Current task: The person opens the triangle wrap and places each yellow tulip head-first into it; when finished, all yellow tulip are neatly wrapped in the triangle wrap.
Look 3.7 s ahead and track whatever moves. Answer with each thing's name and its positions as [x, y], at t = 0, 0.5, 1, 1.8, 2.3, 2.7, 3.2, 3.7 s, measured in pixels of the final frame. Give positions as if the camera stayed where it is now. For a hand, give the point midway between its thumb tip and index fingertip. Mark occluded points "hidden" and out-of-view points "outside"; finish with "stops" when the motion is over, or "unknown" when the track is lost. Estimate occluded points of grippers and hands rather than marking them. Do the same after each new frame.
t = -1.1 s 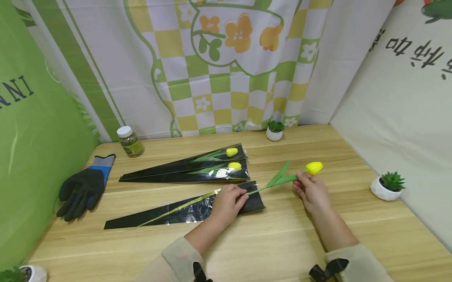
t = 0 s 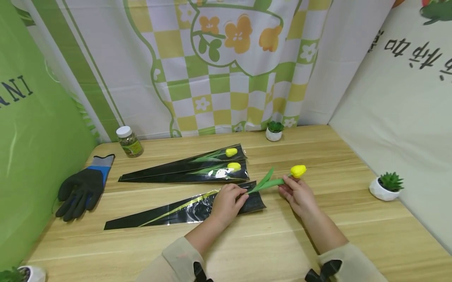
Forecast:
yellow tulip with green stem: [256, 189] [257, 189] [258, 189] [246, 196] [233, 198] [224, 201] [216, 203] [212, 203]
right hand: [287, 175] [295, 175] [304, 171] [290, 183] [276, 189] [268, 191] [261, 193] [258, 194]

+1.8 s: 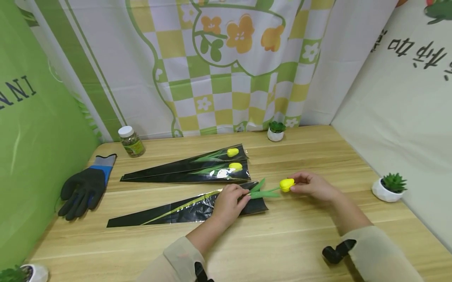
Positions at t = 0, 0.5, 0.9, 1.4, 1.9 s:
yellow tulip with green stem: [247, 196] [234, 198] [225, 201] [217, 203] [213, 203]
right hand: [291, 183] [278, 190] [270, 192] [263, 193] [259, 194]

